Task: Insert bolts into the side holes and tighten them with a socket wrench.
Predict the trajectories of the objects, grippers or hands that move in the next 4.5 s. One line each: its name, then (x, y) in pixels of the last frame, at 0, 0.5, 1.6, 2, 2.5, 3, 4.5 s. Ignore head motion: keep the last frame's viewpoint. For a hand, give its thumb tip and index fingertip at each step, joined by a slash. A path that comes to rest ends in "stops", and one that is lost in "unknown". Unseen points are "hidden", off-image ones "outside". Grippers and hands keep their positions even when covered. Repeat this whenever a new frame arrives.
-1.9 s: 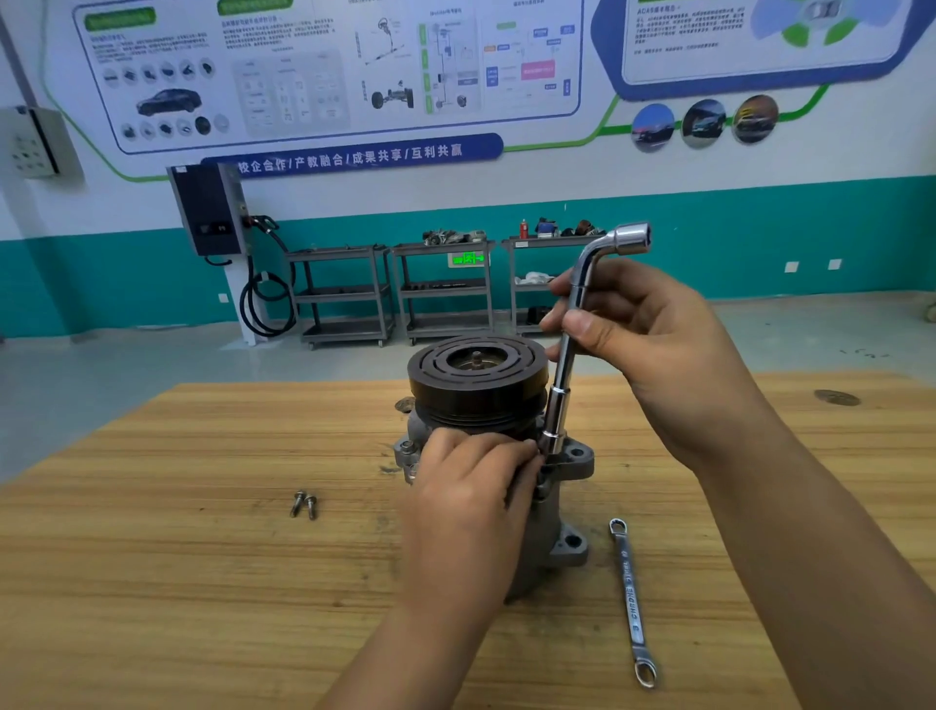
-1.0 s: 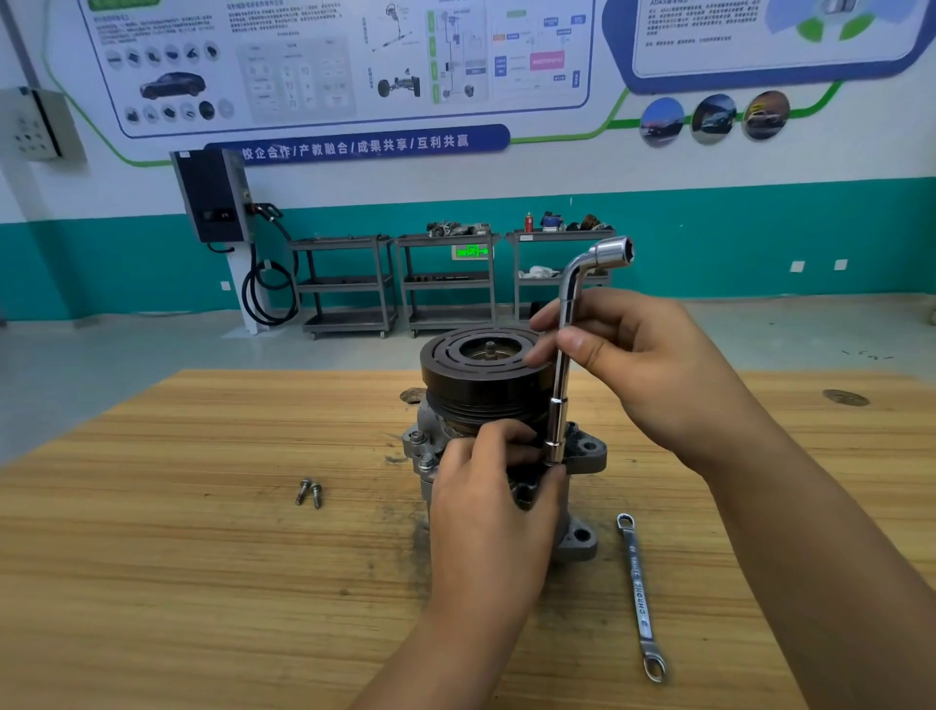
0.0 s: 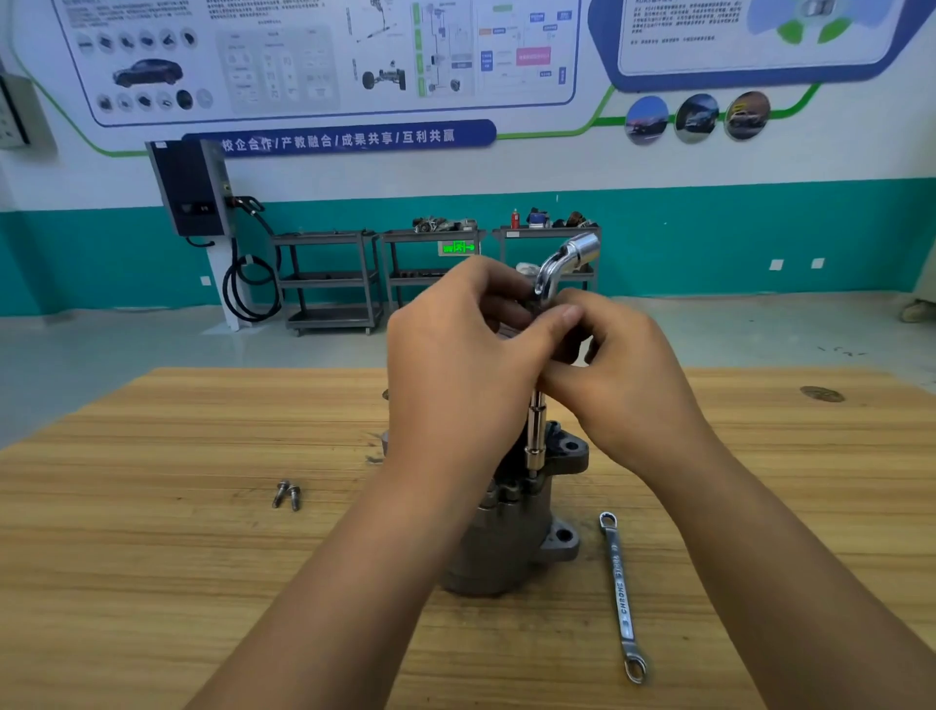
left hand: (579, 302)/(546, 288) (565, 293)/(545, 299) (563, 298)/(547, 303) (560, 297)/(544, 313) (558, 300)/(552, 308) (552, 307)/(552, 316) (553, 301)/(545, 299)
right hand: (507, 357)/(516, 337) (513, 347)/(516, 337) (519, 353)/(509, 344) (511, 358)/(503, 345) (525, 358)/(495, 344) (534, 358)/(518, 347) (516, 355)/(515, 350)

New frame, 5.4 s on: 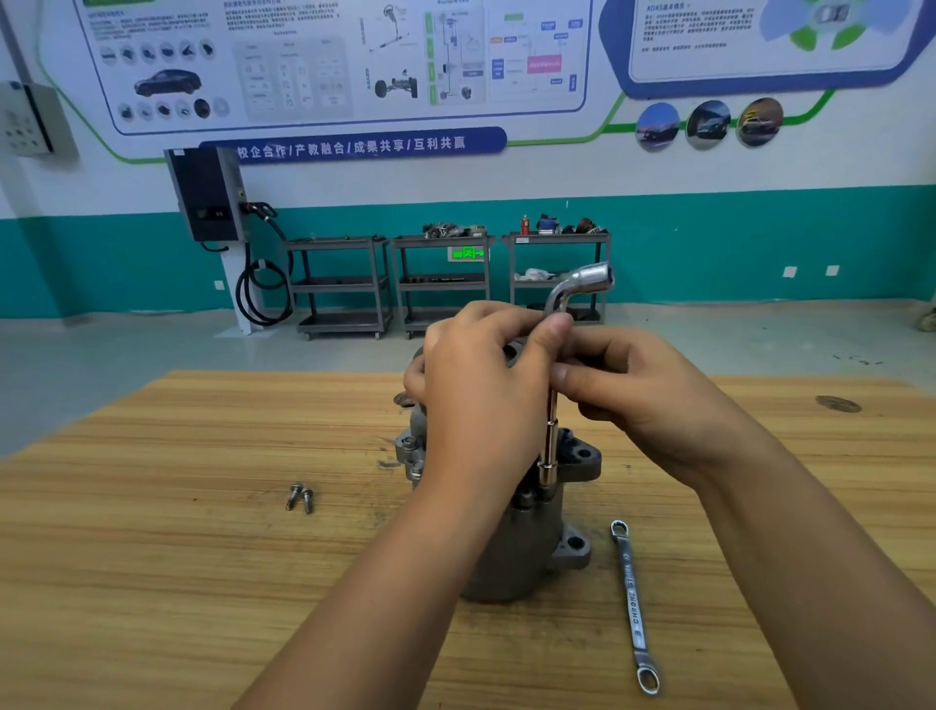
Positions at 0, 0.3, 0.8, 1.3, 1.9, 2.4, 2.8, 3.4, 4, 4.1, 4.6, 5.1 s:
L-shaped chrome socket wrench: (551, 381) (552, 381) (553, 382) (524, 385) (485, 388) (431, 343) (555, 359) (591, 362) (597, 352) (616, 344) (603, 346) (588, 358)
metal compressor with black pulley: (506, 486) (506, 486) (506, 486) (506, 486) (515, 471) (514, 483) (512, 482) (514, 475) (507, 460) stops
small steel bolt: (309, 501) (309, 501) (309, 501) (309, 501) (309, 501) (309, 501) (309, 501) (309, 501) (341, 512) (345, 513) (361, 519) (420, 551)
left hand: (569, 302)/(570, 315) (567, 303)/(570, 299) (578, 307)/(578, 291) (619, 208)/(620, 307) (493, 207)/(423, 298) (396, 151)/(382, 237) (508, 148)/(555, 222) (536, 554)/(448, 411) (309, 486)/(299, 475) (310, 489)/(303, 483) (376, 509)/(363, 502) (415, 516)/(426, 518)
right hand: (531, 377)/(515, 367) (530, 374)/(518, 363) (542, 366)/(520, 360) (560, 364)/(550, 370) (494, 391)/(490, 384) (503, 375)/(485, 369) (506, 352)/(520, 369) (569, 308)/(547, 350) (588, 308)/(562, 336) (609, 293)/(582, 322) (595, 292)/(567, 328) (574, 306)/(549, 340)

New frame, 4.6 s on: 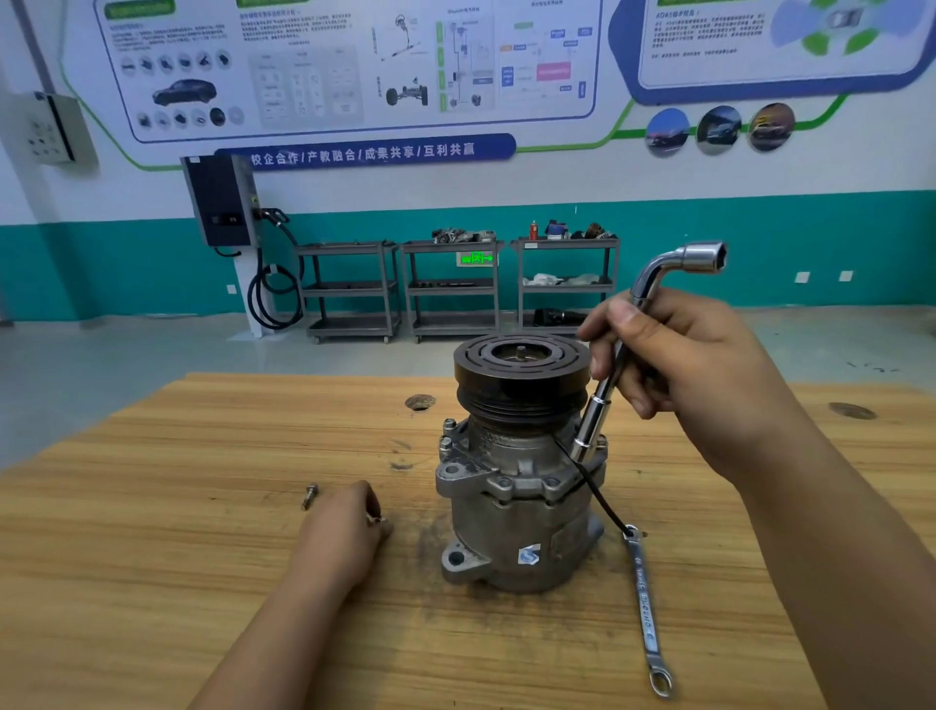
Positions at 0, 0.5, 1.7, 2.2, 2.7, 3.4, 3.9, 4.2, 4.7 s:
L-shaped chrome socket wrench: (616, 351) (602, 363) (585, 371) (567, 350) (535, 361) (507, 369) (508, 369) (508, 371) (500, 377)
small steel bolt: (374, 520) (432, 552) (485, 464) (495, 458) hidden hidden (496, 479) (493, 483) (491, 486)
left hand: (389, 511)/(376, 503) (427, 518)/(438, 520) (490, 443)/(492, 445) (506, 448)/(515, 443) (507, 467)/(504, 461) (511, 484)/(503, 470) (519, 482)/(510, 454) (498, 434)/(507, 440) (500, 444)/(517, 445)
right hand: (608, 298)/(581, 333) (587, 312)/(563, 345) (578, 328)/(547, 360) (554, 293)/(537, 297) (531, 313)/(497, 298) (496, 330)/(485, 323) (498, 341)/(484, 339) (474, 353)/(501, 341) (482, 363)/(477, 347)

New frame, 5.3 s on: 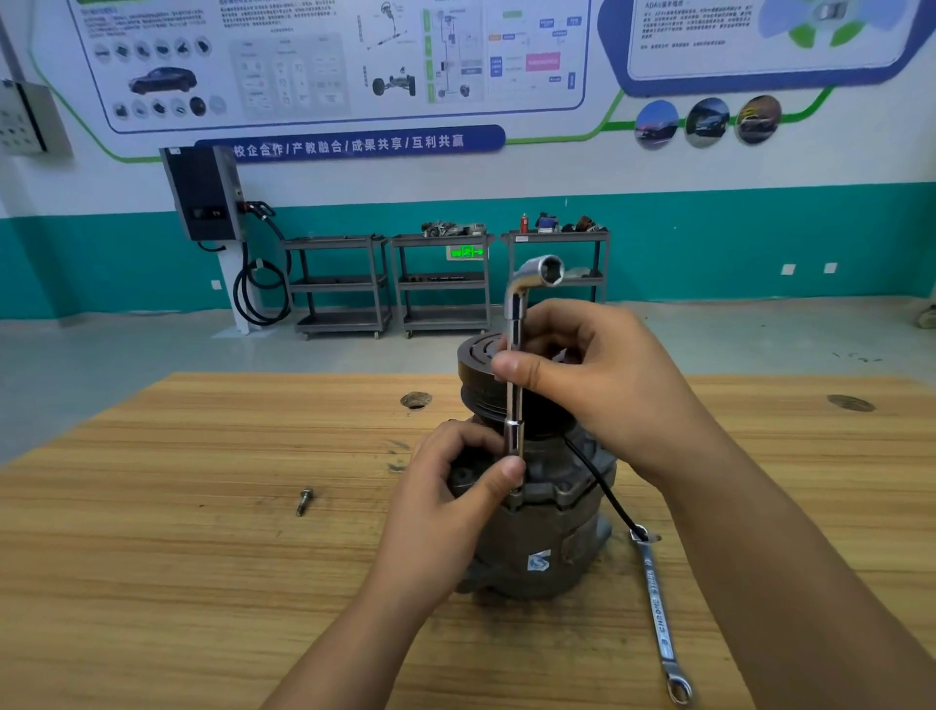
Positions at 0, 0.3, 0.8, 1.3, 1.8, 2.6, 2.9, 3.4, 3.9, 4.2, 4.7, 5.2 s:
left hand: (527, 461)/(519, 450) (513, 451)/(525, 461) (522, 451)/(530, 453) (531, 458)/(522, 453) (521, 460)/(524, 457) (526, 444)/(533, 457) (537, 458)/(535, 453) (535, 452)/(534, 457) stops
right hand: (486, 356)/(489, 348) (510, 356)/(482, 346) (503, 353)/(493, 348) (489, 352)/(500, 348) (502, 341)/(484, 347) (496, 362)/(482, 354) (490, 369)/(482, 354) (513, 362)/(493, 358) (491, 365)/(512, 357) (513, 363)/(500, 362) (562, 282)/(499, 262) (522, 198)/(516, 302)

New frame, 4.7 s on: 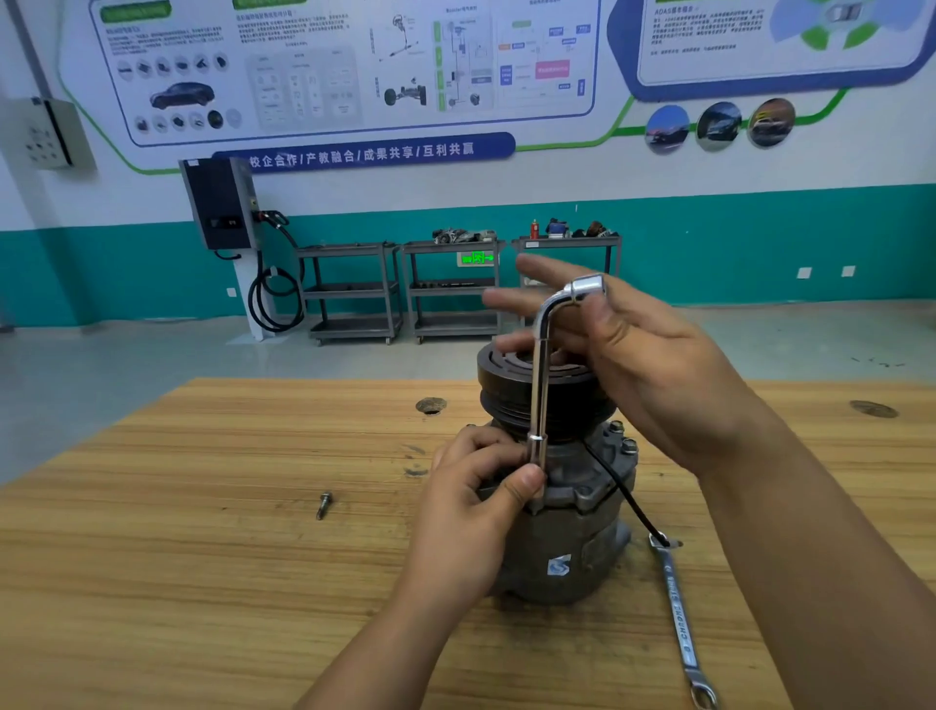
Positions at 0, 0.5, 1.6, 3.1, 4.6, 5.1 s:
L-shaped chrome socket wrench: (540, 389) (531, 394) (511, 385) (555, 343) (517, 368) (522, 376)
metal compressor with black pulley: (550, 473) (545, 472) (538, 470) (537, 465) stops
small steel bolt: (325, 505) (325, 505) (325, 505) (502, 440) (501, 487) (502, 487)
left hand: (543, 469)/(553, 471) (543, 458)/(550, 466) (522, 468)/(497, 434) (516, 446)/(507, 442) (481, 432)/(506, 442) (515, 429)/(526, 443)
right hand: (585, 289)/(520, 269) (545, 208)/(540, 309) (478, 339)/(491, 347) (545, 278)/(526, 312) (507, 343)/(492, 341) (506, 349)/(490, 341)

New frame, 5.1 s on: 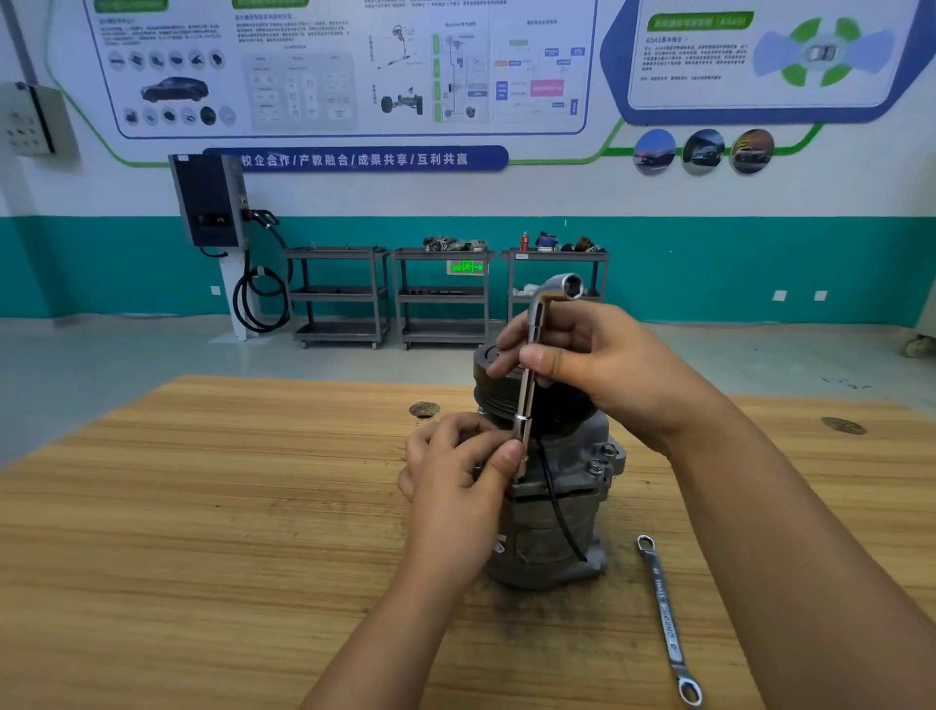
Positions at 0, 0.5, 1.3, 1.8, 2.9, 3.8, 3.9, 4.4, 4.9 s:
L-shaped chrome socket wrench: (528, 381) (517, 378) (522, 381) (527, 382) (523, 384) (523, 383) (524, 382) (514, 388) (620, 324)
left hand: (518, 432)/(530, 445) (508, 419)/(517, 443) (545, 439)/(530, 448) (527, 442)/(519, 449) (517, 447)/(520, 451) (516, 444)/(515, 443) (517, 442)/(519, 442) (593, 509)/(477, 392) (545, 513)/(485, 408)
right hand: (513, 354)/(499, 346) (510, 355)/(505, 341) (487, 356)/(505, 343) (504, 351)/(495, 325) (499, 363)/(497, 342) (522, 314)/(496, 313) (540, 288)/(498, 312) (473, 275)/(503, 330) (614, 195)/(609, 248)

